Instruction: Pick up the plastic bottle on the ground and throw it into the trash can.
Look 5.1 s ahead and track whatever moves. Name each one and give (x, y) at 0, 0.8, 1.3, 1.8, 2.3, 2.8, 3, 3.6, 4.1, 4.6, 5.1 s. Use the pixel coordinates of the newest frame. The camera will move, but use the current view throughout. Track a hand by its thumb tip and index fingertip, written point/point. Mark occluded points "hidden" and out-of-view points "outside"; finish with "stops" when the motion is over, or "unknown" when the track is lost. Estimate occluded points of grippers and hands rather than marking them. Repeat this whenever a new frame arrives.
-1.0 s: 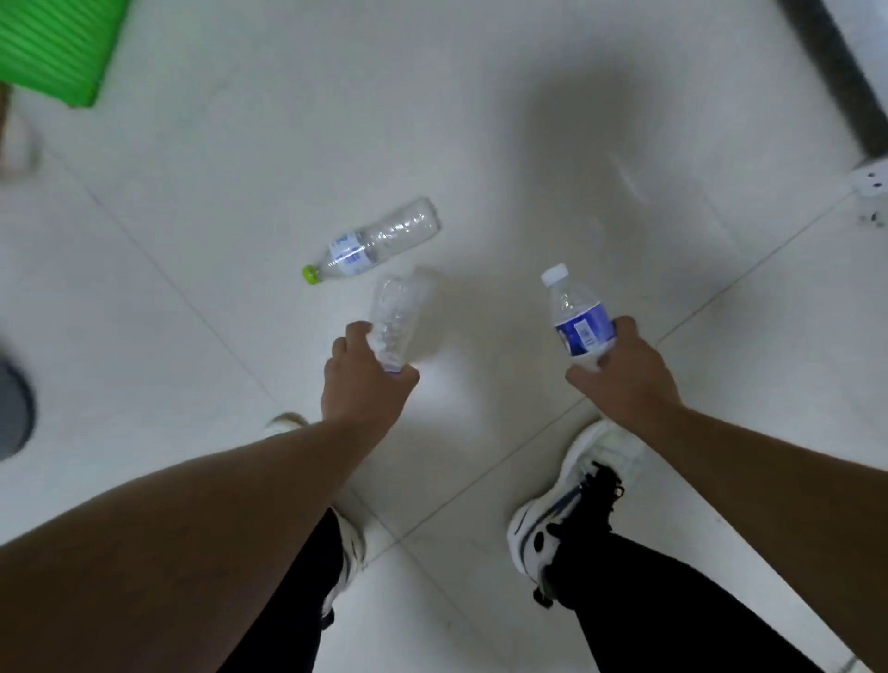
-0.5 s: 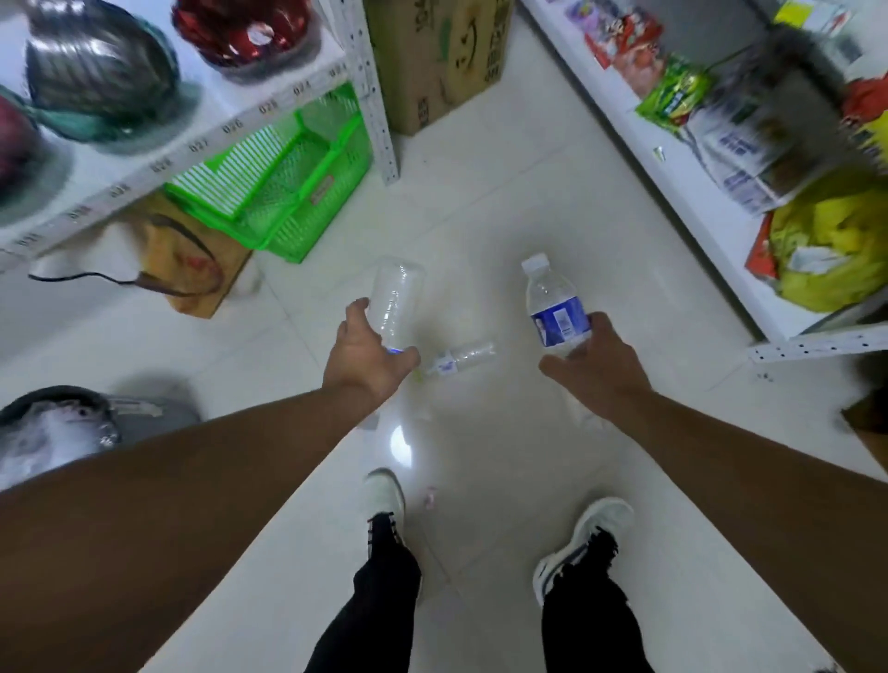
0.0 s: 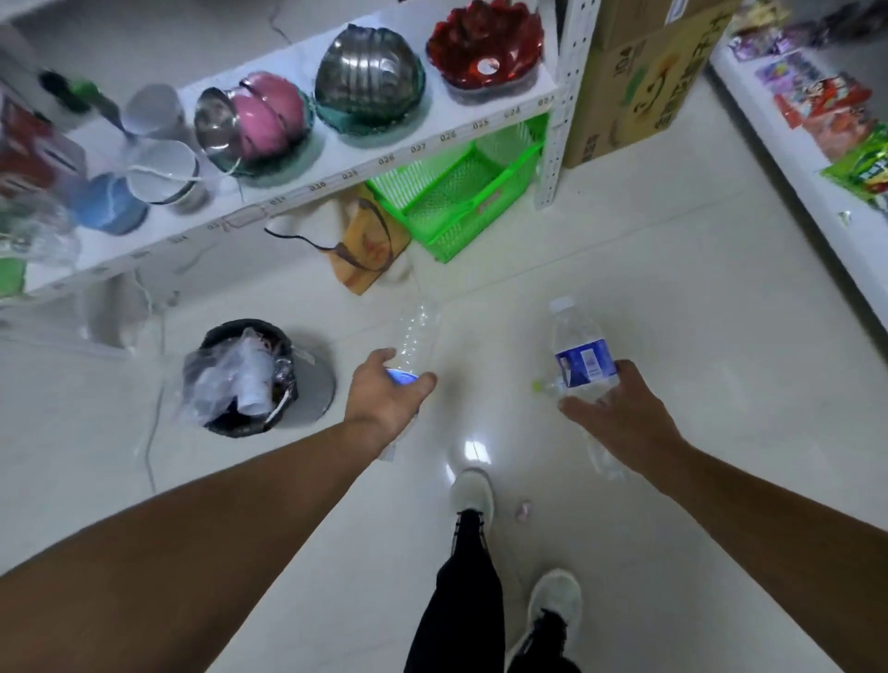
clear bottle with blue label and white cap: (408, 358) (124, 473) (169, 395) (199, 360) (193, 379) stops
clear bottle with blue label and white cap: (587, 372) (297, 410) (245, 371) (250, 350) (259, 354) stops
clear bottle with green cap: (551, 387) (551, 387) (551, 387) (551, 387) (551, 387) (551, 387) (551, 387) (551, 387) (551, 387) (579, 388) (567, 354)
small pink wrapper scrap: (523, 511) (523, 511) (523, 511) (523, 511) (523, 511) (523, 511) (523, 511) (523, 511) (523, 511) (552, 500) (639, 456)
left hand: (432, 373)/(396, 351) (146, 477)/(125, 467) (191, 403)/(183, 403) (215, 369)/(186, 366) (181, 352)/(169, 333) (222, 335)/(231, 297) (288, 369)/(299, 327) (473, 483)/(488, 433) (555, 420)/(566, 388) (560, 403)/(577, 373) (551, 390)/(552, 333)
right hand: (559, 404)/(591, 379) (264, 438)/(307, 409) (224, 379)/(258, 374) (230, 356)/(269, 347) (263, 338)/(303, 329) (333, 376)/(383, 369) (393, 441)/(441, 436) (548, 605)/(598, 606) (527, 512)/(559, 524) (551, 505)/(552, 501) (635, 452)/(636, 442)

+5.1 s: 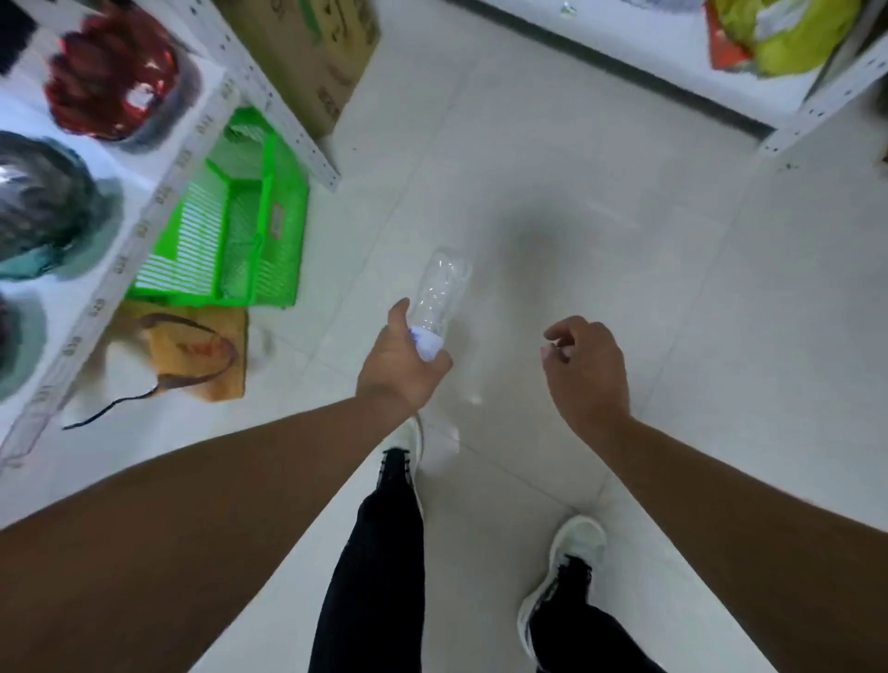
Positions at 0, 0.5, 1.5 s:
clear bottle with green cap: (434, 308) (223, 542) (105, 623)
small pink wrapper scrap: (558, 347) (389, 503) (124, 613)
left hand: (442, 355)/(403, 302) (243, 579)/(205, 575) (110, 647)/(95, 655)
right hand: (552, 347)/(545, 338) (382, 504)/(375, 490) (137, 610)/(135, 608)

